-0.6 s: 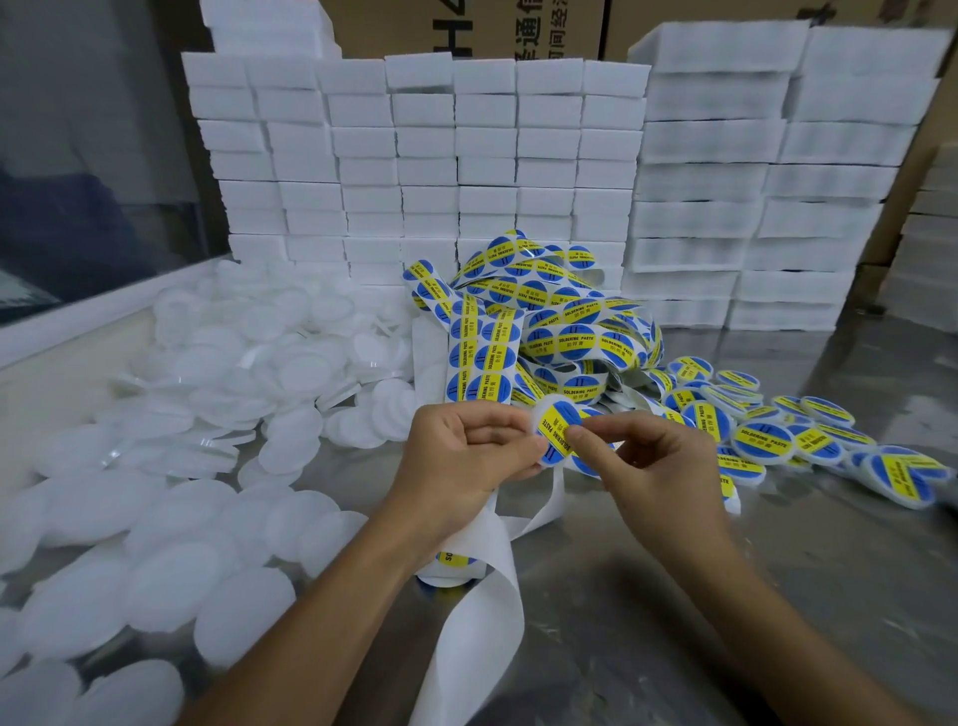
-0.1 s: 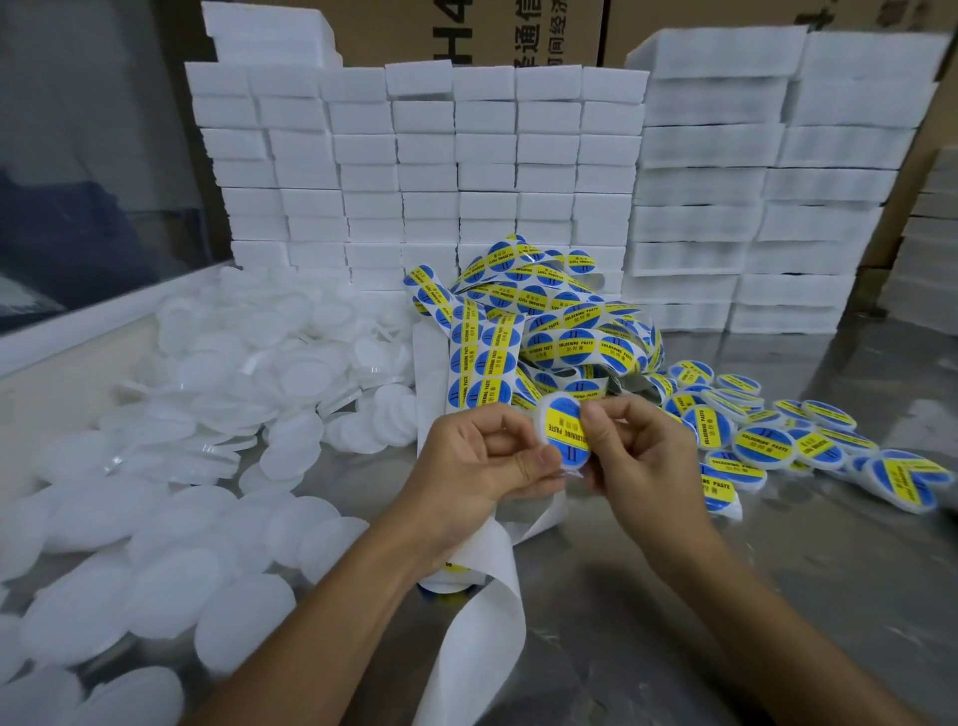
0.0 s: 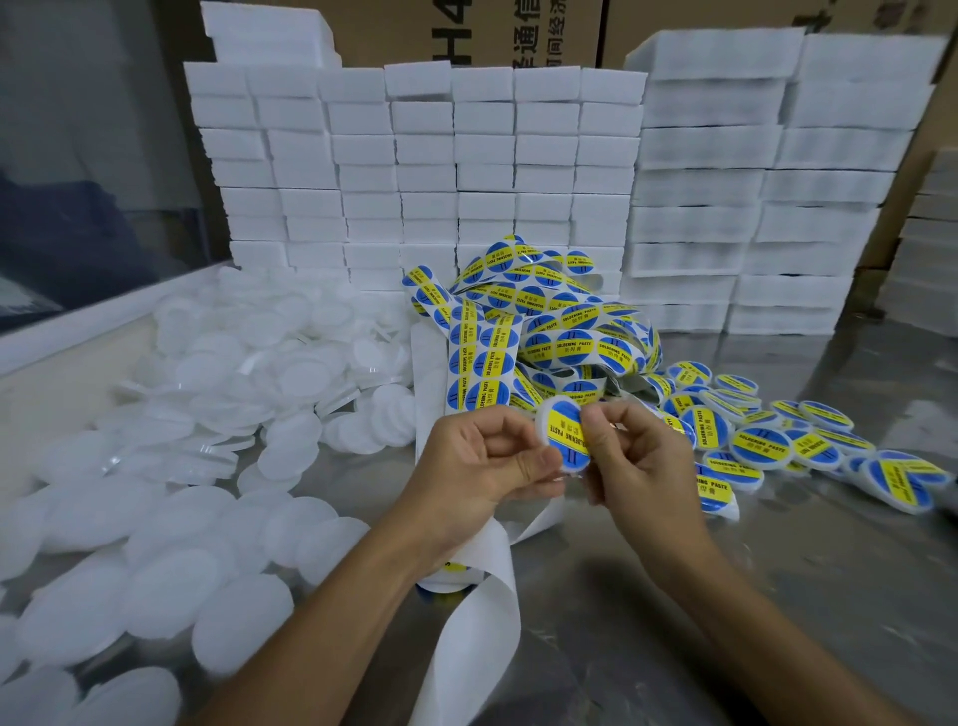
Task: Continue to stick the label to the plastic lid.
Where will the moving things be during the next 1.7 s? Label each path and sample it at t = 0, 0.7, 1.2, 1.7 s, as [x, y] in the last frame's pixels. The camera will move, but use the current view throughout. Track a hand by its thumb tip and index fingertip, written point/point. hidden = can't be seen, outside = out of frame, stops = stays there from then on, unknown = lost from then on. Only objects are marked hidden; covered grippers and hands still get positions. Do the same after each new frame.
round plastic lid with blue and yellow label: [564, 434] [560, 452] [533, 447] [711, 399]
left hand: [562, 459]/[551, 453] [548, 462]/[533, 464] [515, 417]/[525, 419] [503, 446]/[487, 455]
right hand: [579, 408]/[576, 429] [583, 415]/[585, 446] [511, 476]/[528, 426] [681, 396]/[707, 398]

